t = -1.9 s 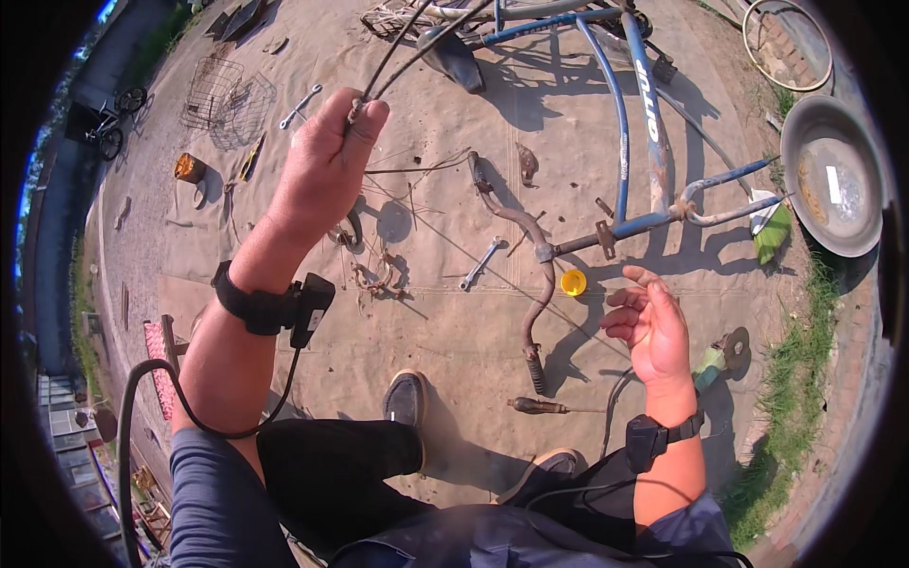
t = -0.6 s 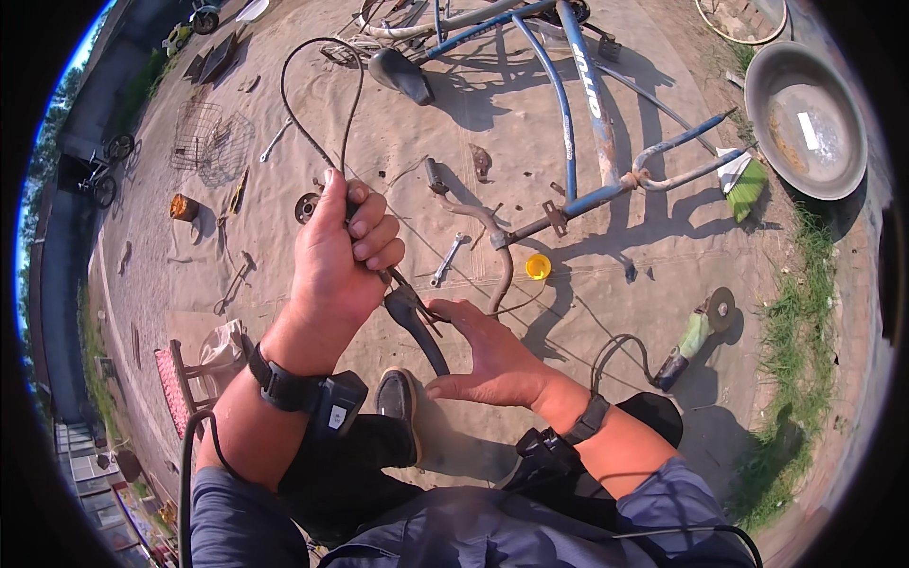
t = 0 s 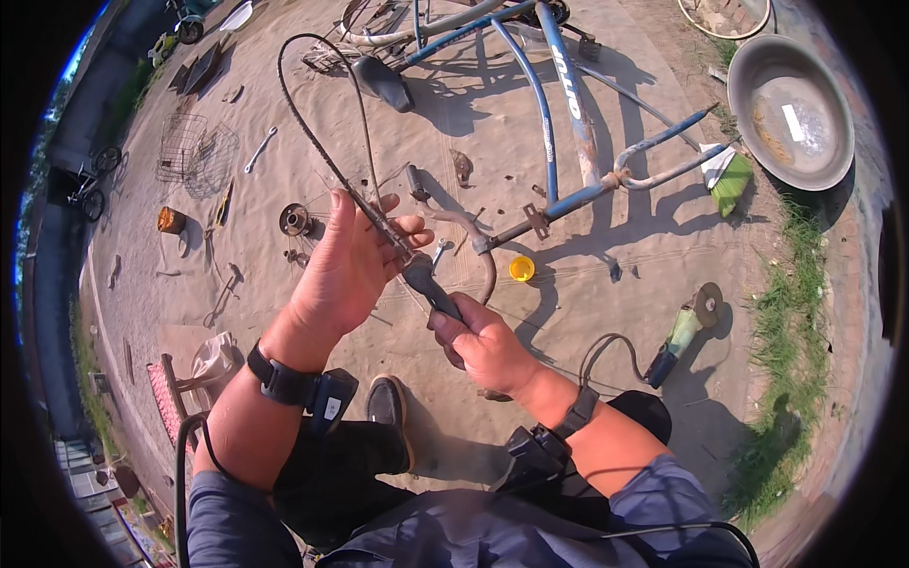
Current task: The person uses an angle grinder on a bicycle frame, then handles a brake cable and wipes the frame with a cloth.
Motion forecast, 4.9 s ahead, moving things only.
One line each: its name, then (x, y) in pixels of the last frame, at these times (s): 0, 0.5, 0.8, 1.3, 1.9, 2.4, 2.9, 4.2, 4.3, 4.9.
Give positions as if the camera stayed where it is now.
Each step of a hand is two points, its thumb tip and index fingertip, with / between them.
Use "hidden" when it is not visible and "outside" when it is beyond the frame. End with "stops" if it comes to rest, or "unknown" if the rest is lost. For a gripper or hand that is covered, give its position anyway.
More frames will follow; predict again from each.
brake cable with black lever: (391, 234) (434, 222) (438, 220) (364, 199) (446, 279) (467, 312) (449, 303) (238, 92) stops
left hand: (339, 190)/(403, 204) (462, 283)/(481, 283) (459, 276)/(481, 283) (323, 179)/(354, 191) (431, 290)/(414, 313) (462, 327)/(470, 326) (440, 298)/(445, 293) (207, 237)/(196, 231) (247, 263)/(242, 261) (359, 327)/(356, 330)
right hand: (434, 318)/(437, 325) (460, 294)/(445, 292) (448, 312)/(440, 305) (445, 338)/(451, 330) (471, 296)/(469, 294) (443, 338)/(441, 332) (433, 413)/(412, 406) (483, 335)/(481, 313) (493, 333)/(491, 311) (499, 365)/(519, 353)

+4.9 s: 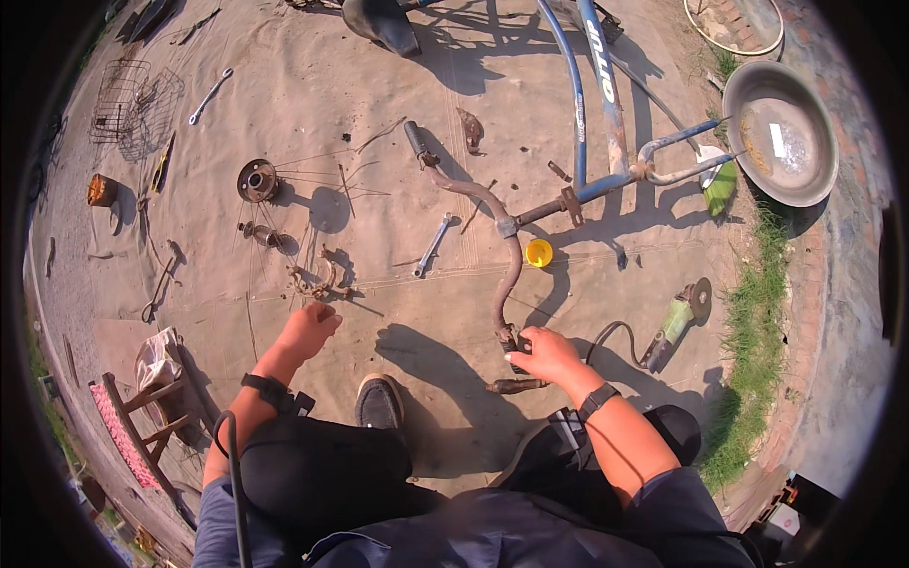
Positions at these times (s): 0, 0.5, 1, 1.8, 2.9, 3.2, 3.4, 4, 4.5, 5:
blue bicycle frame with rusty handlebar: (582, 71) (582, 71) (582, 58) (604, 33) outside outside outside (597, 29) (597, 43) (598, 39)
left hand: (337, 318)/(331, 320) (338, 316)/(335, 318) (343, 311)/(338, 313) (347, 314)/(343, 313) (341, 314)/(338, 316) (344, 313)/(340, 312) (340, 312)/(336, 310) (343, 307)/(339, 303) (344, 304)/(342, 302) (318, 294)/(320, 293)
right hand: (509, 357)/(524, 341) (495, 347)/(508, 337) (495, 342)/(507, 339) (541, 282)/(544, 285) (646, 141)/(647, 156) (644, 172)/(641, 187) (625, 211)/(627, 219) (581, 288)/(592, 287) (558, 309)/(575, 301) (608, 278)/(621, 258)

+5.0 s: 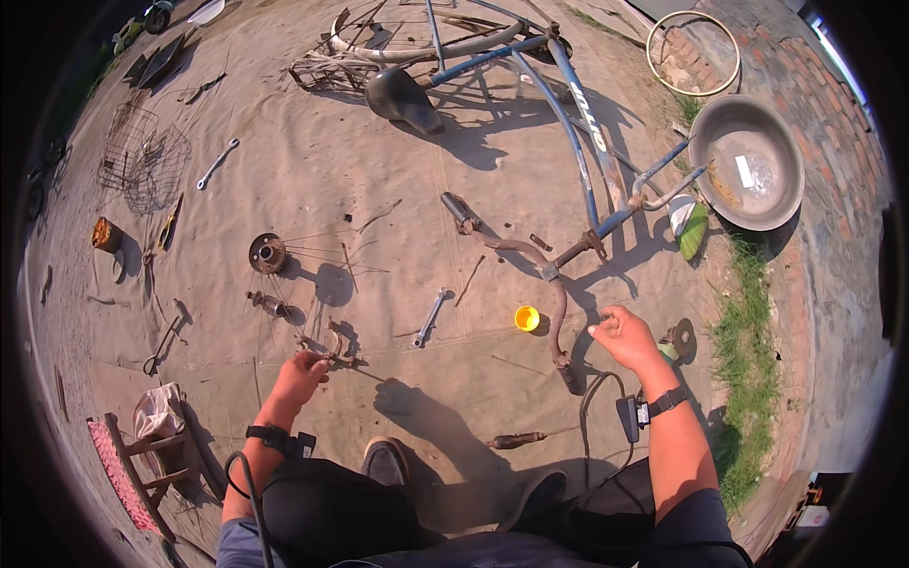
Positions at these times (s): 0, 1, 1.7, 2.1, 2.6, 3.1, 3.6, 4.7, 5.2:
right hand: (590, 332)/(602, 313) (578, 365)/(584, 340) (578, 368)/(582, 344) (578, 369)/(582, 346) (580, 369)/(584, 346) (581, 370)/(585, 347) (582, 370)/(585, 350) (582, 373)/(586, 351) (595, 372)/(597, 350)

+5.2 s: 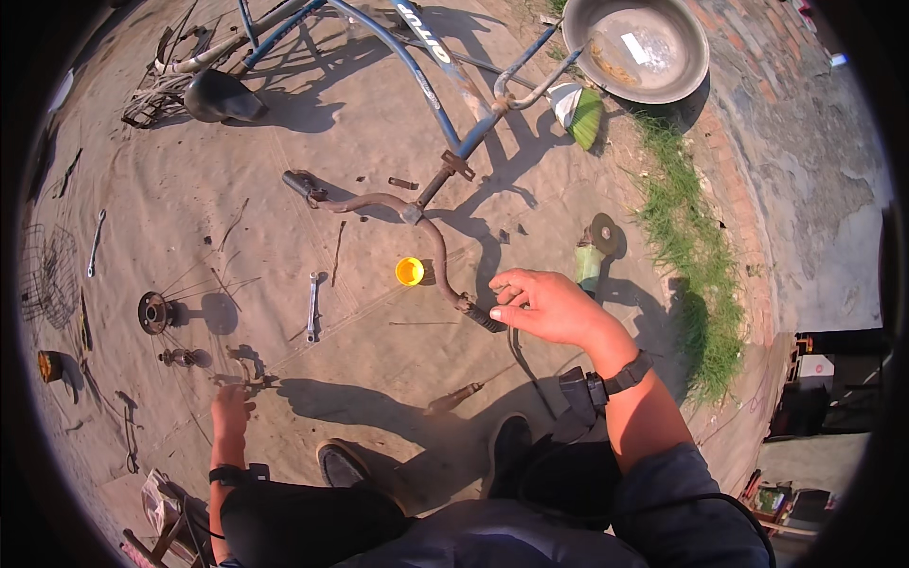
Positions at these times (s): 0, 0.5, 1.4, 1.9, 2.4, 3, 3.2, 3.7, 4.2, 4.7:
left hand: (238, 388)/(242, 385) (238, 386)/(241, 385) (239, 386)/(243, 385) (241, 386)/(245, 385) (241, 387)/(244, 386) (235, 406)/(237, 406) (223, 429)/(225, 429) (238, 525)/(240, 514) outside (103, 322)/(133, 345)
right hand: (494, 316)/(494, 287) (497, 329)/(497, 302) (493, 333)/(491, 304) (492, 334)/(490, 305) (486, 329)/(482, 305) (452, 343)/(446, 311) (440, 372)/(432, 333) (718, 431)/(679, 393) (796, 278)/(749, 277) (711, 58)/(692, 88)

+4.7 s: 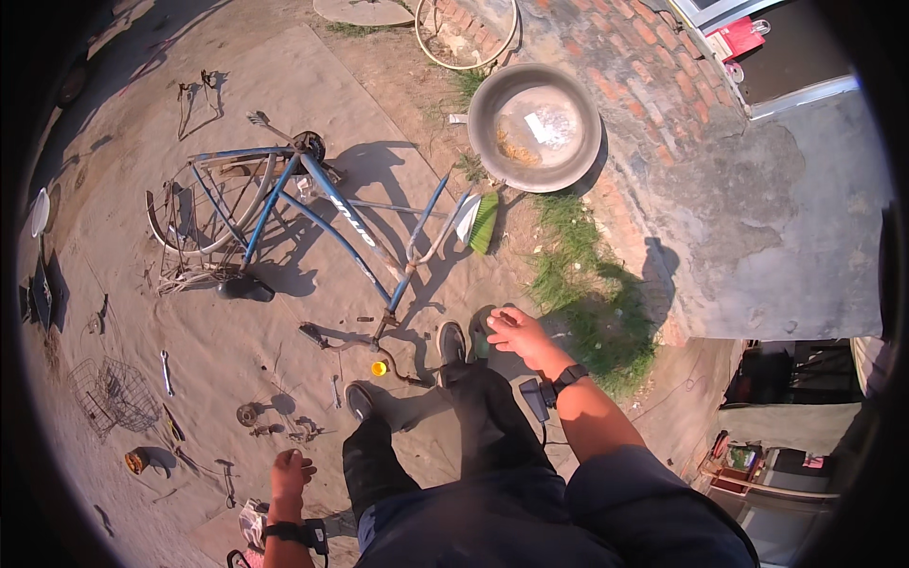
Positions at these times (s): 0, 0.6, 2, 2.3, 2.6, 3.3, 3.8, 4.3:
blue bicycle frame with rusty handlebar: (330, 220) (330, 220) (297, 199) (272, 217) (242, 244) (238, 357) (271, 361) (282, 381)
left hand: (294, 452)/(298, 451) (359, 341)/(359, 349) (465, 152)/(454, 164) (450, 150)/(432, 152) (425, 164)/(397, 171) (429, 404)/(425, 427) (480, 398)/(468, 414) (474, 427)/(462, 442)
right hand: (488, 318)/(489, 315) (468, 205)/(479, 215) (490, 146)/(492, 162) (478, 133)/(485, 155) (464, 125)/(462, 152) (443, 399)/(443, 390) (476, 384)/(477, 381) (480, 418)/(475, 414)

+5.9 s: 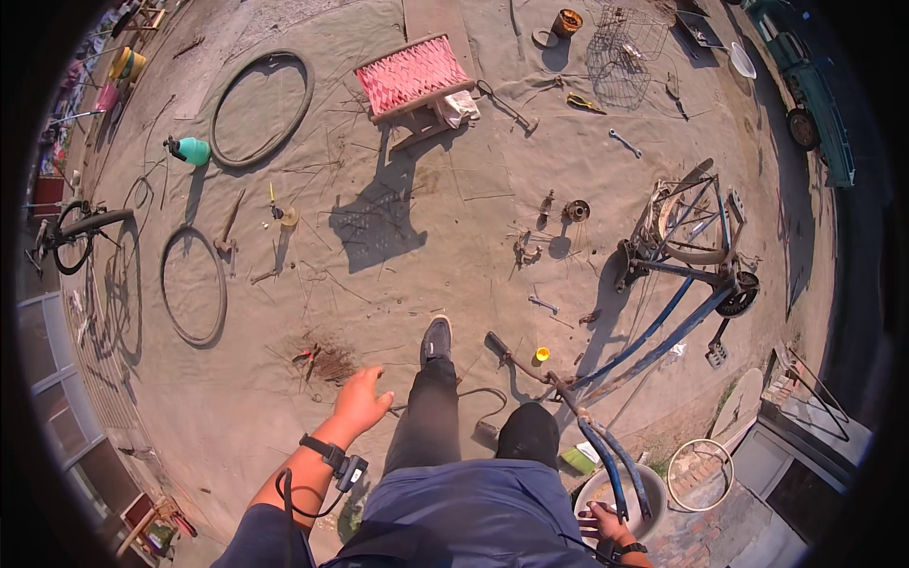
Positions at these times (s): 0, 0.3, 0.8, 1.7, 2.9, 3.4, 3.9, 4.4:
left hand: (391, 394)/(379, 370) (359, 407)/(344, 385) (313, 333)/(297, 321) (171, 145)/(167, 155) (131, 88)/(129, 103) (124, 90)/(123, 105) (107, 119)/(109, 131) (129, 86)/(134, 90)
right hand: (588, 505)/(581, 507) (578, 483)/(574, 488) (611, 250)/(608, 258) outside outside (139, 26)/(145, 26) (65, 133)/(60, 142) (45, 224)/(42, 236)

